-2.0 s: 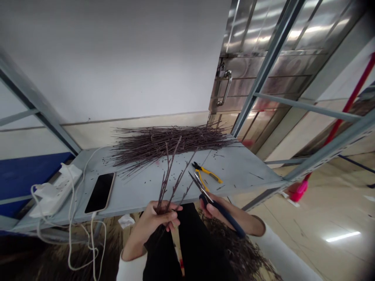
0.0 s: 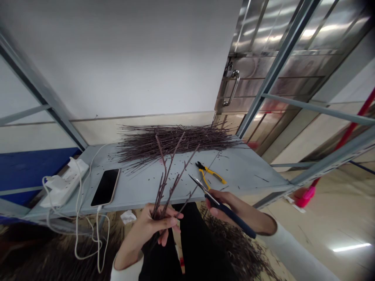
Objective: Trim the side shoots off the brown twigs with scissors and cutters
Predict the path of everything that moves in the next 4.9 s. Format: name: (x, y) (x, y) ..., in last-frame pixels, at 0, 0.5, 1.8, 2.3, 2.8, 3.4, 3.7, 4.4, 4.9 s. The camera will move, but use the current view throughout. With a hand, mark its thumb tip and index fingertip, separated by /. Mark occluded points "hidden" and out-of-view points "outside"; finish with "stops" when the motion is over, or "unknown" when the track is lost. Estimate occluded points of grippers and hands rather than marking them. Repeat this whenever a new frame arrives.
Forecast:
small bunch of brown twigs: (162, 203) (164, 204) (187, 192) (208, 211) (205, 207) (184, 192) (179, 189) (162, 187) (161, 193)
dark-handled scissors: (216, 203) (220, 199) (245, 201) (246, 202) (247, 203) (231, 197) (229, 196) (239, 173) (238, 175)
left hand: (180, 220)/(181, 219) (182, 220)/(184, 218) (198, 190)/(198, 189) (198, 207)/(210, 200) (200, 205)/(209, 198) (197, 196)/(194, 196) (191, 190)/(188, 190) (175, 187)/(176, 189) (175, 193)/(176, 194)
right hand: (207, 214)/(210, 210) (206, 206)/(221, 204) (222, 205)/(236, 204) unknown

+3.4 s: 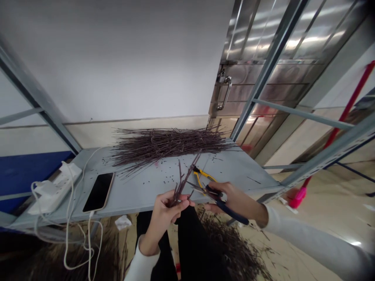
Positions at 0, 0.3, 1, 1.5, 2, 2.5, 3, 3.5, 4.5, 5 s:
small bunch of brown twigs: (178, 195) (173, 193) (155, 190) (154, 197) (153, 196) (159, 195) (163, 196) (168, 192) (170, 194) (171, 192)
dark-handled scissors: (218, 200) (218, 198) (231, 176) stops
yellow-handled cutters: (201, 176) (201, 176) (201, 176) (199, 174) (196, 185) (197, 198) (196, 196) (192, 187) (194, 201) (196, 188)
left hand: (189, 200)/(188, 199) (184, 194)/(182, 193) (168, 190)/(170, 192) (168, 196)/(170, 197) (165, 197)/(168, 197) (171, 195)/(172, 195) (176, 198)/(176, 197) (181, 190)/(179, 192) (181, 191)/(181, 191) (180, 189)/(183, 196)
right hand: (204, 206)/(216, 200) (207, 210)/(222, 203) (232, 178)/(235, 180) (201, 189)/(205, 175) (201, 198)/(200, 191) (201, 218)/(194, 203) (198, 211)/(196, 203) (194, 193)/(196, 182) (198, 209)/(192, 212) (198, 199)/(198, 186)

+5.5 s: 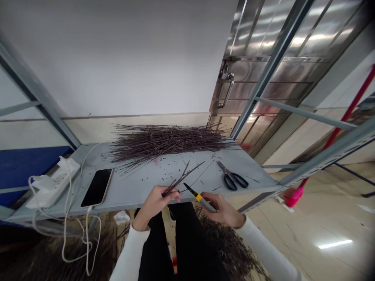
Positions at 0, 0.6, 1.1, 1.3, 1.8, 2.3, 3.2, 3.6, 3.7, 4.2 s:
small bunch of brown twigs: (168, 190) (177, 187) (183, 191) (186, 192) (182, 191) (178, 187) (176, 191) stops
yellow-handled cutters: (199, 198) (199, 197) (202, 187) (201, 187) (196, 194) (198, 199) (203, 197) (203, 193) stops
left hand: (180, 192)/(182, 201) (184, 186)/(187, 193) (178, 192)/(186, 184) (180, 194)/(187, 183) (176, 192)/(187, 183) (184, 186)/(189, 192) (188, 191)/(193, 198) (188, 192)/(190, 202) stops
right hand: (202, 212)/(202, 207) (202, 206)/(197, 207) (207, 199)/(210, 188) (205, 199)/(208, 189) (194, 202)/(192, 205) (200, 210)/(193, 211) (202, 209)/(199, 194) (206, 205)/(204, 189) (206, 205)/(204, 188) (208, 205)/(207, 187)

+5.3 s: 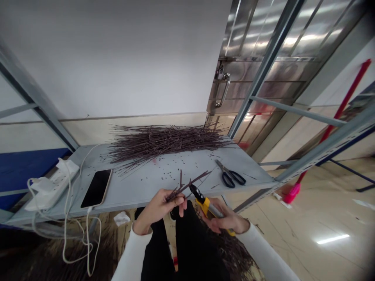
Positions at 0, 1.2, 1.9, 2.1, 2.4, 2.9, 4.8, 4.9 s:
small bunch of brown twigs: (174, 194) (179, 194) (175, 188) (165, 184) (150, 186) (155, 183) (163, 184) (166, 185)
yellow-handled cutters: (205, 205) (196, 189) (197, 198) (193, 209) (253, 194) (231, 192) (175, 170) (175, 170)
left hand: (186, 197)/(186, 210) (183, 190)/(187, 195) (182, 185)/(183, 195) (174, 184)/(174, 194) (163, 182)/(164, 189) (168, 181)/(171, 184) (176, 182)/(180, 187) (179, 184)/(183, 189)
right hand: (211, 224)/(203, 216) (198, 199)/(200, 188) (197, 214)/(195, 208) (199, 224)/(198, 215) (238, 198)/(236, 194) (221, 194)/(219, 190) (222, 232)/(215, 226) (205, 227)/(198, 220)

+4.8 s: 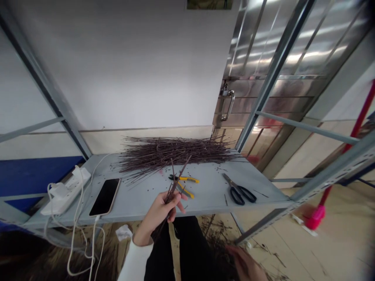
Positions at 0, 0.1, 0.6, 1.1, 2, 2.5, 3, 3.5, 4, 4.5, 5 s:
small bunch of brown twigs: (171, 195) (173, 197) (171, 195) (166, 206) (178, 206) (171, 199) (171, 206) (178, 200) (179, 196) (173, 195) (172, 191)
left hand: (183, 194)/(186, 200) (186, 197)/(190, 202) (186, 192)/(189, 196) (163, 186)/(168, 178) (157, 234)/(160, 233) unknown
right hand: (232, 256)/(223, 248) (213, 247)/(205, 239) (154, 237)/(150, 239) (156, 227)/(152, 230) (184, 197)/(177, 194) (164, 213)/(159, 214) (177, 199)/(174, 203) (193, 180)/(191, 174) (181, 190)/(179, 181) (182, 190)/(184, 180) (171, 196)/(172, 190)

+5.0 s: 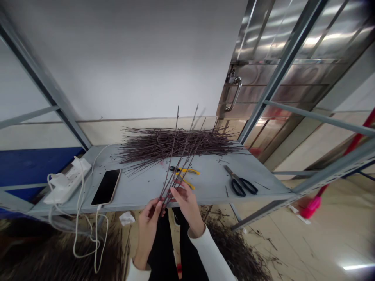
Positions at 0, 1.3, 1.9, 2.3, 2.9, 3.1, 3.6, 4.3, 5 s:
dark-handled scissors: (238, 182) (238, 182) (238, 182) (238, 182) (240, 180) (241, 182) (250, 188) (228, 152) (217, 142)
left hand: (164, 202)/(164, 202) (173, 177)/(174, 176) (166, 176)/(166, 177) (166, 175)/(165, 177) (170, 178)/(170, 178) (171, 178)/(171, 177) (169, 179)/(171, 176) (170, 182)/(173, 187) (170, 184)/(175, 190)
right hand: (172, 188)/(173, 182) (201, 182)/(199, 182) (176, 179)/(175, 182) (179, 181)/(181, 184) (239, 182)/(241, 179) (239, 184)/(242, 181) (248, 188)/(250, 189) (231, 157)/(221, 171) (218, 148)/(211, 165)

